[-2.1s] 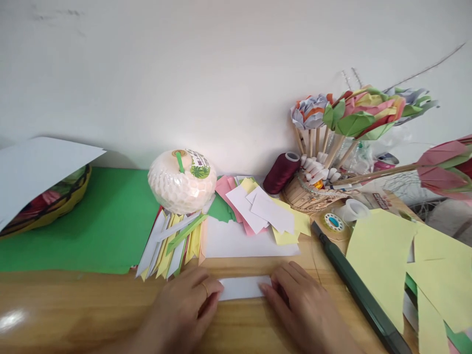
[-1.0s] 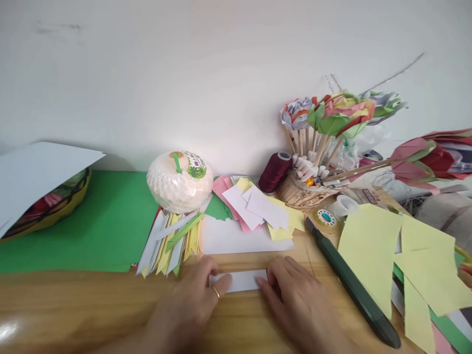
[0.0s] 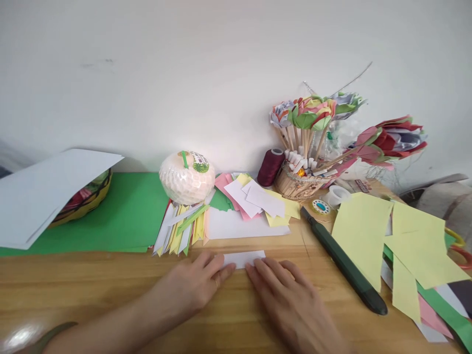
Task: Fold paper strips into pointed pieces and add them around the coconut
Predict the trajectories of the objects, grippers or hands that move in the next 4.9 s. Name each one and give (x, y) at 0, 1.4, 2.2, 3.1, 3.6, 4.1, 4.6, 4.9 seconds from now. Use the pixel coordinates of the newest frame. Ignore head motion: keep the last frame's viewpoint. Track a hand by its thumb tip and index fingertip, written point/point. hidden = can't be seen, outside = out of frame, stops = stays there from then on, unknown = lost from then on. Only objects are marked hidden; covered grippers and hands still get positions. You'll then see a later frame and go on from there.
white paper strip: (242, 260) (240, 261) (250, 280) (248, 250) (243, 249) (248, 258) (242, 253) (241, 241)
left hand: (212, 274)/(233, 261) (192, 277)/(217, 267) (246, 291)/(250, 270) (236, 242)/(247, 233) (235, 246)/(251, 250) (241, 257)/(245, 256) (231, 244)/(237, 252) (225, 240)/(229, 241)
right hand: (267, 287)/(248, 268) (283, 273)/(269, 253) (278, 306)/(257, 291) (263, 250)/(247, 241) (257, 247)/(244, 245) (263, 258)/(251, 249) (258, 257)/(244, 250) (249, 255)/(239, 252)

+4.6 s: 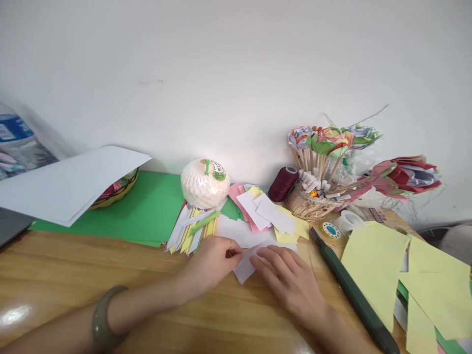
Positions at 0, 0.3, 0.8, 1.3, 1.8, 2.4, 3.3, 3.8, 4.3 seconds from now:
white paper strip: (249, 264) (248, 252) (246, 252) (241, 254) (240, 253) (240, 253) (242, 253) (241, 261) (253, 289)
left hand: (239, 253)/(243, 262) (232, 248)/(236, 250) (226, 266)/(229, 274) (223, 280)/(227, 284) (223, 277)/(230, 278) (227, 281)/(233, 275) (224, 281)/(231, 276) (231, 274)/(232, 272) (232, 270)/(239, 266)
right hand: (266, 269)/(251, 261) (256, 267)/(245, 262) (248, 271)/(242, 271) (243, 273)/(241, 281) (245, 267)/(243, 275) (244, 267)/(244, 276) (249, 270)/(241, 275) (238, 308)/(228, 288) (251, 257)/(253, 263)

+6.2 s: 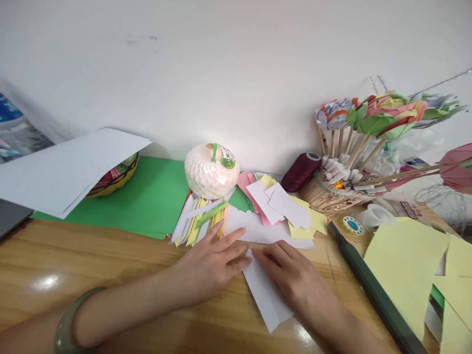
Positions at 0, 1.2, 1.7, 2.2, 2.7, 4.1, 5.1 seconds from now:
white paper strip: (265, 291) (258, 255) (260, 251) (258, 251) (258, 248) (257, 247) (264, 290)
left hand: (237, 266)/(249, 259) (240, 279)/(249, 268) (239, 278)/(245, 269) (236, 272)/(246, 265) (240, 272)/(246, 269) (243, 274)/(247, 272) (241, 270)/(250, 264)
right hand: (264, 266)/(253, 259) (272, 270)/(260, 269) (260, 277)/(256, 281) (259, 279)/(253, 272) (261, 261)/(262, 274) (262, 258)/(261, 266) (266, 258)/(262, 262)

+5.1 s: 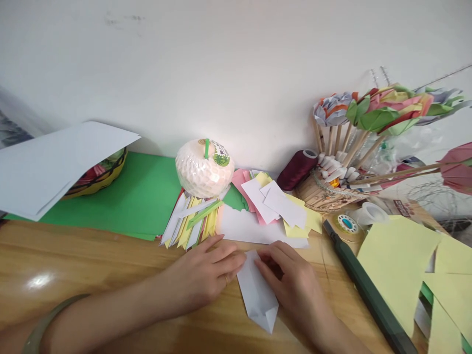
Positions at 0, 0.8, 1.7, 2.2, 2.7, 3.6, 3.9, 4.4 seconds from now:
white paper strip: (257, 291) (256, 295) (251, 254) (249, 264) stops
left hand: (234, 271)/(244, 265) (234, 275)/(245, 264) (235, 267)/(233, 268) (230, 267)/(230, 276) (234, 266)/(234, 276) (227, 261)/(229, 268) (227, 262)/(229, 268) (238, 262)/(230, 264)
right hand: (260, 258)/(257, 262) (264, 274)/(248, 270) (272, 268)/(262, 260) (272, 272)/(268, 278) (273, 274)/(269, 284) (268, 266)/(270, 278) (269, 264)/(269, 274) (272, 274)/(258, 274)

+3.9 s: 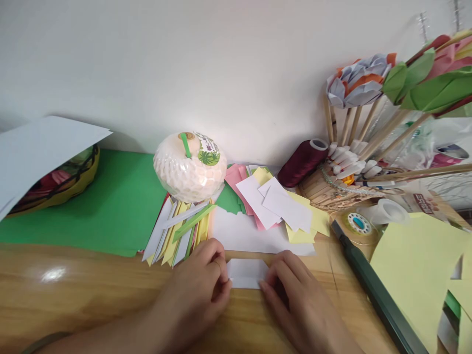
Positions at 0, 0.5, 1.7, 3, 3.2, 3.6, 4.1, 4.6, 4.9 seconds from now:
white paper strip: (246, 273) (245, 274) (240, 311) (248, 275) (246, 272) (247, 270) stops
left hand: (220, 276)/(222, 284) (233, 274)/(224, 277) (229, 294)/(243, 283) (231, 277)/(234, 279) (231, 275)/(231, 280) (227, 267)/(230, 279) (224, 263)/(223, 275) (226, 264)/(223, 272) (225, 271)/(223, 276)
right hand: (268, 277)/(268, 289) (272, 293)/(256, 290) (269, 296)/(250, 289) (270, 282)/(261, 279) (270, 279)/(266, 286) (269, 272)/(267, 285) (268, 268)/(268, 281) (268, 267)/(267, 278) (272, 274)/(267, 282)

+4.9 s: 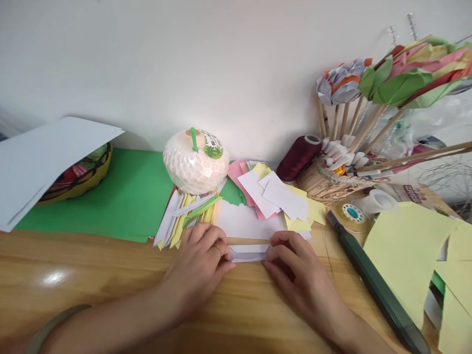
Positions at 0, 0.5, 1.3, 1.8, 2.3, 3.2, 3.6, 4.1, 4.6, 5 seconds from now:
white paper strip: (249, 253) (250, 253) (250, 253) (251, 255) (250, 255) (249, 262) (251, 263) (248, 261) (250, 266) (246, 277)
left hand: (229, 256)/(228, 260) (230, 250)/(229, 261) (231, 251)/(229, 260) (227, 251)/(245, 249) (237, 274)/(247, 258) (234, 275)/(239, 270) (237, 264)/(236, 271) (231, 251)/(229, 259) (236, 260)/(233, 266) (248, 271)/(243, 279)
right hand: (273, 257)/(268, 265) (272, 256)/(269, 265) (270, 251)/(271, 261) (273, 256)/(260, 248) (268, 271)/(254, 254) (269, 273)/(258, 263) (269, 269)/(263, 270) (266, 253)/(264, 263) (266, 261)/(268, 271) (259, 281)/(252, 290)

